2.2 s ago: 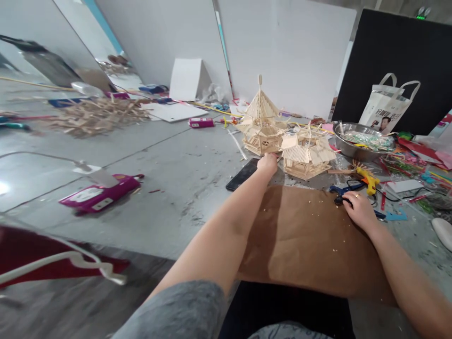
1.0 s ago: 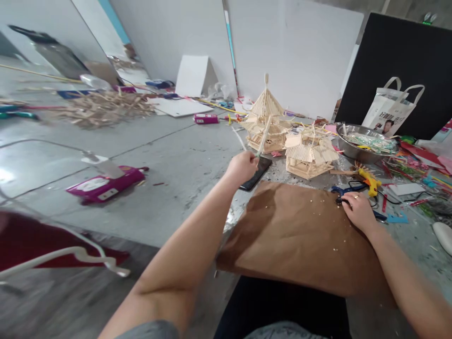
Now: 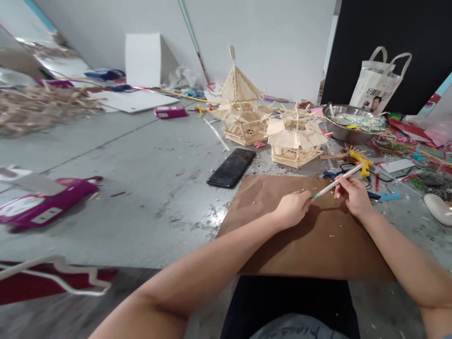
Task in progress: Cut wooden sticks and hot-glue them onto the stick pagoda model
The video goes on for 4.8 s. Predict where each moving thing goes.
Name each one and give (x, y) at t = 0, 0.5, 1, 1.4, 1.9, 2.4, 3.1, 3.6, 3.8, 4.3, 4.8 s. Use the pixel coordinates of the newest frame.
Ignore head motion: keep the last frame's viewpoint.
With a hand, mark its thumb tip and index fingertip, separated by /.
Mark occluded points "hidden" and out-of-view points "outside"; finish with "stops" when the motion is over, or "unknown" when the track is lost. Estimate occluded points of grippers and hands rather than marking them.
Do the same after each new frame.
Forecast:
wooden chopstick: (336, 183) (331, 185) (326, 187) (318, 180) (319, 178) (325, 180) (317, 173) stops
wooden chopstick: (337, 184) (332, 186) (327, 188) (320, 181) (322, 179) (328, 180) (321, 122) (308, 122) stops
clear plastic chopstick wrapper: (337, 183) (332, 184) (332, 185) (363, 168) hidden hidden hidden hidden hidden hidden hidden
left hand: (311, 200)/(308, 207) (310, 198)/(309, 203) (313, 197)/(313, 203) (303, 189)/(302, 194) (307, 191)/(306, 196) (311, 197)/(312, 202) (306, 194)/(304, 204) (306, 198)/(306, 203) (305, 197)/(307, 202) stops
right hand: (339, 177)/(335, 180) (322, 190)/(320, 192) (341, 178)/(341, 179) (379, 159)/(379, 168) (343, 174)/(341, 171) (316, 197)/(314, 197) (312, 119)/(315, 123) (299, 117)/(303, 120) (296, 118)/(303, 121) (296, 119)/(300, 121) (300, 118)/(300, 120)

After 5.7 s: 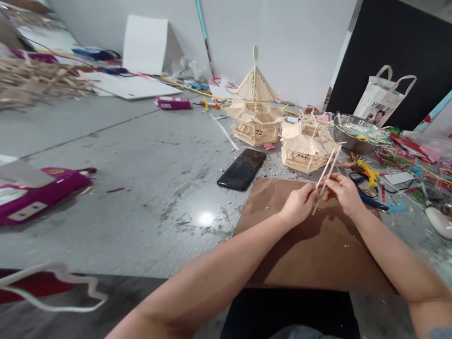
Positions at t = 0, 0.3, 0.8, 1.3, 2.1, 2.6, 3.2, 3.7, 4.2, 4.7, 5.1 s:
wooden chopstick: (323, 174) (319, 186) (311, 143) (294, 112) (298, 118) (297, 118) (296, 119) (242, 95) (236, 131) (243, 114) (251, 111)
wooden chopstick: (327, 179) (322, 186) (356, 149) (352, 125) (317, 112) (315, 112) (314, 114) (349, 104) (364, 119) stops
tall stick pagoda with pointed roof: (255, 106) (255, 106) (255, 106) (255, 106) (255, 106) (255, 106) (255, 106) (255, 106) (255, 104) (263, 97) (267, 100)
left hand: (316, 190)/(318, 197) (320, 196)/(318, 203) (299, 156)/(299, 164) (283, 113)/(283, 119) (288, 117)/(289, 120) (287, 117)/(288, 122) (286, 118)/(288, 122) (248, 105)/(250, 114) (236, 124)/(246, 122) (233, 98)/(246, 96) (241, 89)/(252, 89)
right hand: (325, 180)/(325, 180) (319, 186)/(320, 186) (354, 151)/(351, 151) (351, 132)/(348, 134) (314, 126)/(311, 122) (314, 126)/(308, 123) (315, 127)/(309, 125) (340, 110)/(337, 111) (354, 124)/(350, 125) stops

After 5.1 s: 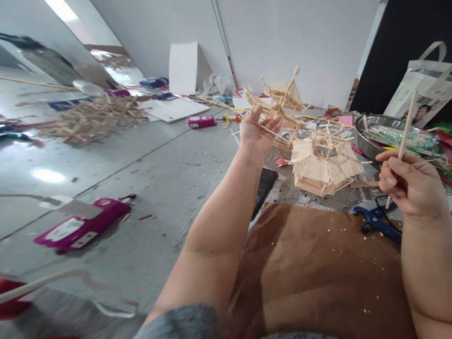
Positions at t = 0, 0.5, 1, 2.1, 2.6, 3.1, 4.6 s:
wooden chopstick: (263, 128) (262, 128) (265, 131) (256, 126) (246, 117) (230, 127) (212, 108)
tall stick pagoda with pointed roof: (280, 112) (284, 113) (286, 114) (274, 110) (265, 103) (252, 109) (252, 112)
left hand: (250, 107)/(263, 104) (242, 107)/(256, 102) (271, 110)/(273, 110) (268, 126)/(271, 129) (263, 112)/(259, 116) (244, 114)/(241, 115) (233, 107)/(232, 105)
right hand: (387, 159)/(380, 159) (391, 158)/(384, 159) (394, 157)/(385, 158) (394, 159)/(385, 160) (409, 150)/(385, 159) (397, 158)/(384, 163) (390, 162)/(375, 167)

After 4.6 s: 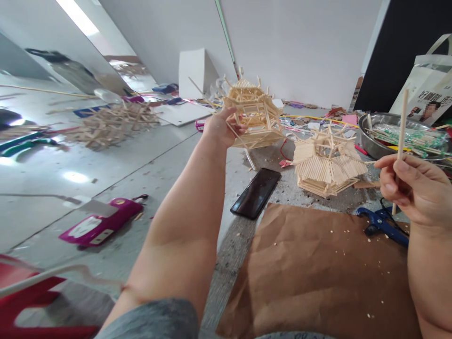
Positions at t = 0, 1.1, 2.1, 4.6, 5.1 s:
wooden chopstick: (216, 110) (218, 112) (229, 119) (227, 110) (227, 106)
wooden chopstick: (400, 151) (400, 151) (401, 152) (356, 150) (354, 153)
left hand: (236, 109)/(235, 107) (240, 110)/(238, 110) (245, 117)/(245, 118) (243, 105)/(243, 105) (242, 101)/(244, 101)
right hand: (393, 161)/(377, 167) (394, 159)/(377, 167) (398, 156)/(379, 164) (373, 163)/(364, 155) (370, 164)/(361, 157)

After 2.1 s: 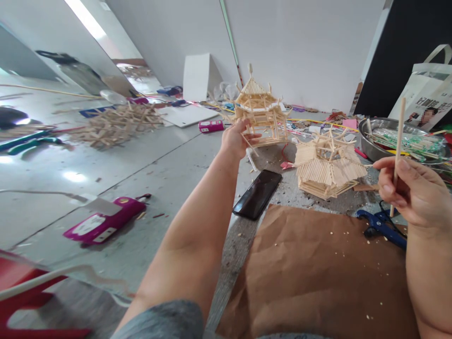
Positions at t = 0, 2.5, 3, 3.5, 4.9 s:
wooden chopstick: (233, 122) (232, 113) (232, 110) (239, 124) (261, 164)
wooden chopstick: (398, 156) (355, 154) (354, 157) (354, 158) (359, 152)
tall stick pagoda with pointed roof: (260, 112) (260, 113) (261, 114) (261, 113) (269, 124)
left hand: (249, 120)/(249, 121) (247, 109)/(247, 109) (246, 105)/(248, 105) (250, 113)/(250, 112) (265, 144)/(267, 147)
right hand: (395, 160)/(377, 167) (372, 166)/(364, 158) (369, 167)/(361, 161) (369, 169)/(360, 162) (376, 165)/(369, 158)

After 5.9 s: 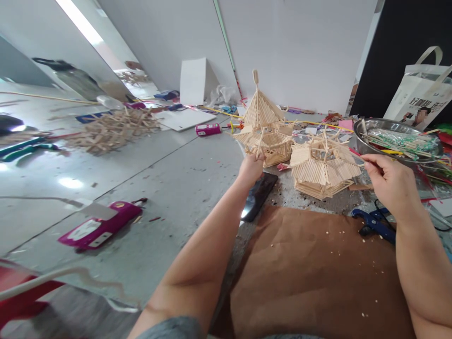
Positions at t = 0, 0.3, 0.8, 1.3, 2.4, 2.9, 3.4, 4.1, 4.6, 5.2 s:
wooden chopstick: (265, 142) (265, 146) (297, 143) (344, 162) (338, 220) (345, 229) stops
wooden chopstick: (350, 152) (351, 152) (350, 151) (366, 157) (334, 242) (336, 248) stops
right hand: (367, 164)/(360, 158) (367, 165)/(360, 158) (367, 164)/(359, 157) (362, 160)/(361, 158) (352, 229)/(349, 220) (355, 234)/(353, 229) (353, 234)/(352, 235) (352, 235)/(351, 233) (353, 235)/(351, 232) (354, 234)/(351, 228)

